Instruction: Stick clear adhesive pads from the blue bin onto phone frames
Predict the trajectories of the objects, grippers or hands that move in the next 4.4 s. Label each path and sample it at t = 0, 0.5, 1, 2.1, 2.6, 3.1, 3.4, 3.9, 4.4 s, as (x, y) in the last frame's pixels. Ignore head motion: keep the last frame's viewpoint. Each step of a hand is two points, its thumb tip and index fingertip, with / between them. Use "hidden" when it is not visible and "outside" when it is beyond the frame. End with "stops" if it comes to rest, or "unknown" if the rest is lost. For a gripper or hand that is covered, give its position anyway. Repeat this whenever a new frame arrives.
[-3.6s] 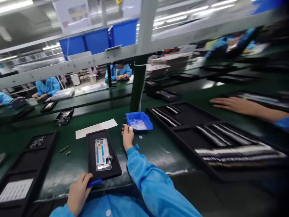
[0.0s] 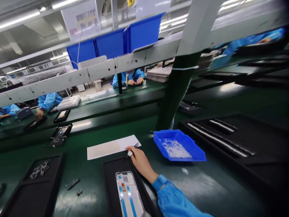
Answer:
blue pen-shaped tool: hidden outside (81, 193) (79, 184) (98, 172) (101, 208) (102, 209) (94, 189) (100, 176)
black tweezers with white wrap: (132, 151) (135, 151) (138, 157) (128, 178) (128, 182) (128, 184) (128, 183) (129, 183) (131, 178)
right hand: (132, 153)/(126, 149) (131, 155)/(127, 150) (133, 159)/(130, 156) (119, 176)/(118, 170) (118, 182)/(121, 177) (118, 182)/(120, 179) (118, 181)/(120, 179) (119, 179)/(120, 176) (119, 175)/(122, 175)

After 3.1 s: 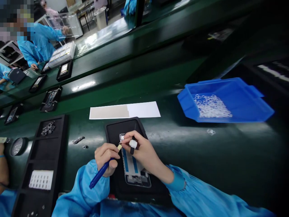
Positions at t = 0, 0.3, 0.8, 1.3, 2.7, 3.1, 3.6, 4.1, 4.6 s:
blue pen-shaped tool: (103, 169) (104, 170) (95, 152) (101, 140) (104, 138) (100, 137) (97, 138) (106, 140) (115, 143)
black tweezers with white wrap: (133, 145) (134, 144) (134, 144) (137, 141) (138, 139) (143, 139) (248, 103) (142, 131) (139, 136)
left hand: (115, 165)/(119, 159) (117, 163)/(121, 157) (99, 143)/(108, 151) (102, 134)/(106, 137) (110, 135)/(106, 134) (107, 134)/(102, 134) (106, 135)/(100, 133) unknown
right hand: (122, 143)/(124, 140) (122, 143)/(124, 140) (123, 141)/(124, 138) (124, 139)/(127, 137) (126, 141)/(128, 133) (135, 136)/(137, 129) (215, 102)/(231, 98) (140, 134)/(131, 132) (139, 137)/(132, 138)

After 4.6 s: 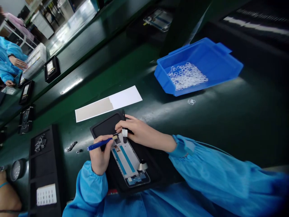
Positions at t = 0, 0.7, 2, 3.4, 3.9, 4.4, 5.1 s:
blue pen-shaped tool: (102, 143) (105, 141) (109, 140) (98, 137) (104, 139) (107, 139) (111, 145)
left hand: (110, 139)/(109, 138) (114, 137)/(114, 136) (117, 137)/(117, 135) (109, 136)/(105, 134) (114, 136)/(113, 134) (116, 136)/(116, 134) (118, 138)/(118, 138)
right hand: (124, 130)/(117, 133) (124, 130)/(117, 133) (125, 130)/(118, 133) (129, 133)/(120, 134) stops

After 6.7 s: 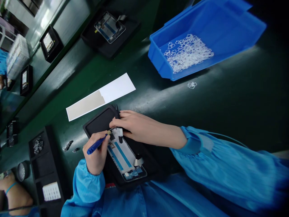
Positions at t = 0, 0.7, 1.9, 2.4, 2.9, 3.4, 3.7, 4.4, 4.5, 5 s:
blue pen-shaped tool: (98, 143) (99, 141) (96, 130) (114, 144) (119, 142) (118, 157) (118, 157) (118, 157) (118, 157) (110, 146)
black tweezers with white wrap: (119, 127) (119, 127) (118, 127) (125, 121) (130, 111) (128, 124) (126, 129) (126, 132) (129, 126) (121, 127)
left hand: (107, 136)/(107, 137) (108, 135)/(108, 135) (103, 132)/(102, 131) (101, 143)/(107, 136) (106, 140)/(111, 133) (103, 147)/(110, 145) (104, 146)/(110, 145) (104, 146)/(110, 145) (104, 146)/(110, 144) (101, 142)/(100, 135)
right hand: (120, 130)/(113, 132) (120, 130)/(112, 131) (119, 132)/(109, 130) (114, 120)/(108, 120) (113, 113)/(114, 113) (114, 128)/(118, 130) (114, 132)/(116, 134) (113, 133)/(116, 135) (114, 129)/(118, 131) (116, 128)/(110, 125)

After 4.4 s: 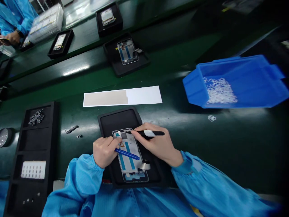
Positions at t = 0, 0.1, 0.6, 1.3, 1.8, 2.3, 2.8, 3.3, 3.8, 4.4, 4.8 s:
blue pen-shaped tool: (127, 154) (127, 154) (120, 141) (112, 142) (103, 132) (102, 134) (103, 133) (104, 132) (104, 133) (109, 137) (106, 134)
black tweezers with white wrap: (148, 133) (155, 129) (141, 128) (144, 129) (147, 124) (145, 126) (143, 128) stops
phone frame with blue strips: (130, 156) (130, 156) (130, 156) (130, 158) (132, 164) (129, 161) (129, 163) (130, 163) (129, 162) (129, 161) (132, 161)
left hand: (115, 140)/(120, 141) (115, 139)/(120, 140) (113, 135)/(112, 128) (113, 137)/(116, 129) (119, 133)/(121, 131) (119, 135)/(119, 131) (121, 134)/(121, 132) (121, 133)/(121, 131) (122, 134)/(121, 132) (121, 137)/(123, 133) (122, 134)/(122, 131)
right hand: (133, 130)/(135, 133) (137, 126)/(139, 130) (135, 127)/(129, 123) (136, 130)/(133, 131) (133, 130)/(136, 124) (133, 131)/(135, 125) (130, 135)/(133, 126) (130, 135)/(133, 126) (129, 135)/(132, 127) (129, 137)/(131, 128) (131, 135)/(133, 127)

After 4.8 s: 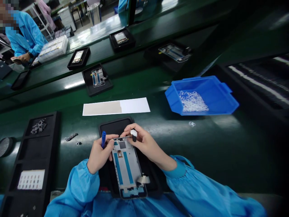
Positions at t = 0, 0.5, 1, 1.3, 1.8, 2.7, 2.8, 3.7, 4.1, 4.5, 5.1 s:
blue pen-shaped tool: (103, 139) (101, 136) (112, 159) (119, 169) (120, 170) (104, 138) (98, 150) (65, 113) (55, 100) (82, 96) (102, 208)
black tweezers with white wrap: (134, 133) (134, 133) (132, 132) (131, 130) (131, 130) (148, 124) (145, 126) (143, 125) (139, 125) (140, 121) (156, 116)
phone frame with blue strips: (128, 166) (130, 172) (128, 160) (130, 162) (128, 162) (126, 151) (126, 151) (70, 103) (51, 85) (49, 89) (49, 89)
black phone tray: (128, 159) (128, 159) (128, 159) (128, 159) (128, 159) (126, 150) (124, 147) (73, 106) (51, 89) (49, 91) (49, 91)
phone frame with blue strips: (98, 77) (98, 77) (98, 77) (98, 77) (98, 77) (98, 77) (98, 77) (98, 77) (98, 77) (78, 77) (121, 158)
black phone tray: (98, 80) (98, 80) (98, 80) (98, 80) (98, 80) (98, 80) (98, 80) (98, 80) (98, 80) (78, 80) (121, 162)
left hand: (117, 138)/(118, 137) (116, 138)/(118, 138) (113, 144)/(120, 137) (114, 148)/(122, 140) (114, 148)/(122, 140) (103, 138)/(104, 128) (102, 151)/(103, 141) unknown
right hand: (125, 139)/(126, 132) (124, 139)/(125, 131) (124, 138)/(124, 130) (124, 140)/(124, 130) (124, 140)/(124, 130) (139, 125)/(140, 119) (136, 128)/(136, 121) (135, 124)/(134, 121) (132, 125)/(130, 122) (134, 121)/(132, 118) (143, 114)/(147, 111)

